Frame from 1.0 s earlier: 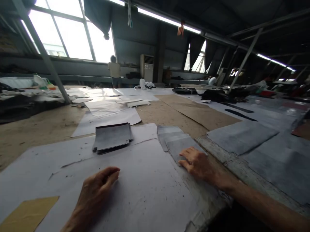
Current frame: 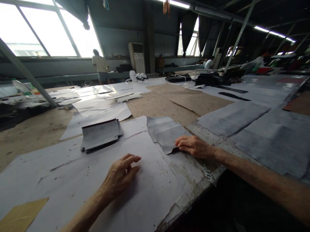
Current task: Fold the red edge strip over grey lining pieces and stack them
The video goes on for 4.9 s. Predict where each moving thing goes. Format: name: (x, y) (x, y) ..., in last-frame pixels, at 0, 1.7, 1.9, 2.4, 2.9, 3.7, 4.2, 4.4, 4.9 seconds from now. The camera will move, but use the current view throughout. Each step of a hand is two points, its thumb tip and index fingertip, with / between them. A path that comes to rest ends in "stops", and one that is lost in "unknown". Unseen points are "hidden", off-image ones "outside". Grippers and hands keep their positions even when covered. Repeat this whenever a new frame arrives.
grey lining piece with red edge: (171, 137) (218, 116) (161, 141) (119, 203) (123, 211) (121, 213) stops
left hand: (138, 165)/(141, 161) (164, 151)/(162, 145) (135, 145)/(143, 153) (106, 186)/(111, 172) (110, 181)/(116, 171) (104, 184)/(116, 182) (101, 186)/(116, 182) (94, 187)/(110, 180) (83, 193)/(99, 184)
right hand: (180, 147)/(177, 150) (208, 109)/(212, 117) (165, 149)/(169, 158) outside (131, 173)/(125, 169) (128, 177)/(127, 179) (123, 179)/(119, 180) (124, 180)/(121, 182) (123, 181)/(111, 183)

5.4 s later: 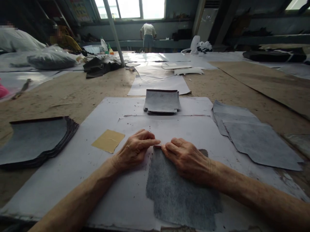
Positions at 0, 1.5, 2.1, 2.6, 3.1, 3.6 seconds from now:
grey lining piece with red edge: (182, 187) (163, 149) (165, 149) (187, 187) (191, 190) (191, 188)
left hand: (149, 144)/(161, 146) (156, 157)/(155, 153) (158, 152)/(160, 150) (162, 149)/(168, 142) (201, 156)/(207, 152) (196, 159)/(212, 155)

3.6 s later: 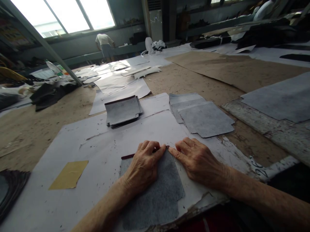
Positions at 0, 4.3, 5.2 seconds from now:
grey lining piece with red edge: (154, 186) (146, 159) (144, 137)
left hand: (156, 155)/(168, 146) (119, 139)/(125, 141) (124, 133)/(125, 135)

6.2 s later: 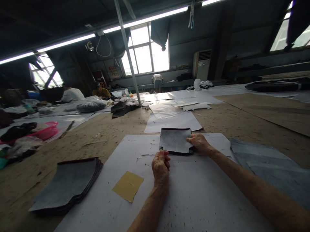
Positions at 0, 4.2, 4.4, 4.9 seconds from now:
grey lining piece with red edge: (175, 140) (178, 160) (192, 191) (188, 162)
stack of grey lining pieces: (175, 146) (178, 166) (190, 196) (187, 167)
left hand: (162, 149)/(167, 154) (161, 162)/(161, 160) (175, 182)/(178, 173) (145, 145)/(149, 146)
right hand: (185, 138)/(189, 142) (187, 148)/(184, 150) (200, 163)/(190, 156) (194, 156)/(194, 154)

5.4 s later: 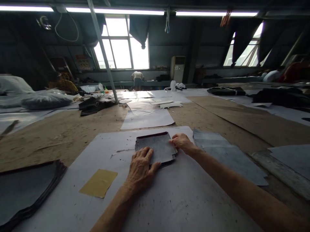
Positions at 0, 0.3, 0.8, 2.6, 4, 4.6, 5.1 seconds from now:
grey lining piece with red edge: (235, 162) (235, 162) (241, 164) (241, 188) (181, 214) (181, 216) (178, 214)
left hand: (157, 162)/(154, 150) (156, 161)/(152, 148) (161, 160)/(156, 147) (190, 154)/(192, 157) (165, 177)/(175, 180) (162, 175)/(172, 177) (156, 175)/(164, 176)
right hand: (168, 141)/(170, 140) (201, 150)/(199, 148) (238, 182)/(235, 184) (226, 191)/(213, 187) (192, 182)/(184, 181) (187, 187)/(178, 182) (183, 185)/(167, 176)

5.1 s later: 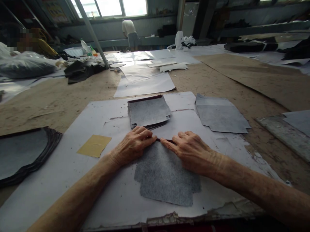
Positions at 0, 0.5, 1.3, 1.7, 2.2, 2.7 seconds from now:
left hand: (148, 139)/(158, 140) (146, 138)/(157, 139) (146, 138)/(158, 139) (143, 137)/(154, 138) (141, 138)/(150, 139) (139, 148)/(146, 148)
right hand: (177, 148)/(161, 140) (197, 150)/(186, 146) (202, 135)/(192, 138) (166, 143)/(160, 143) (167, 145)/(153, 139) (166, 145)/(149, 139)

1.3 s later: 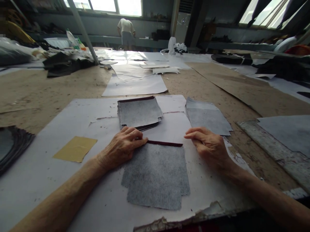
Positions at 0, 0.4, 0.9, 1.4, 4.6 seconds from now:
left hand: (136, 140)/(148, 141) (133, 139)/(144, 140) (131, 140)/(140, 141) (128, 151)/(136, 151) unknown
right hand: (191, 137)/(182, 140) (157, 145)/(150, 145) (157, 147)/(143, 141) (156, 148)/(139, 140) unknown

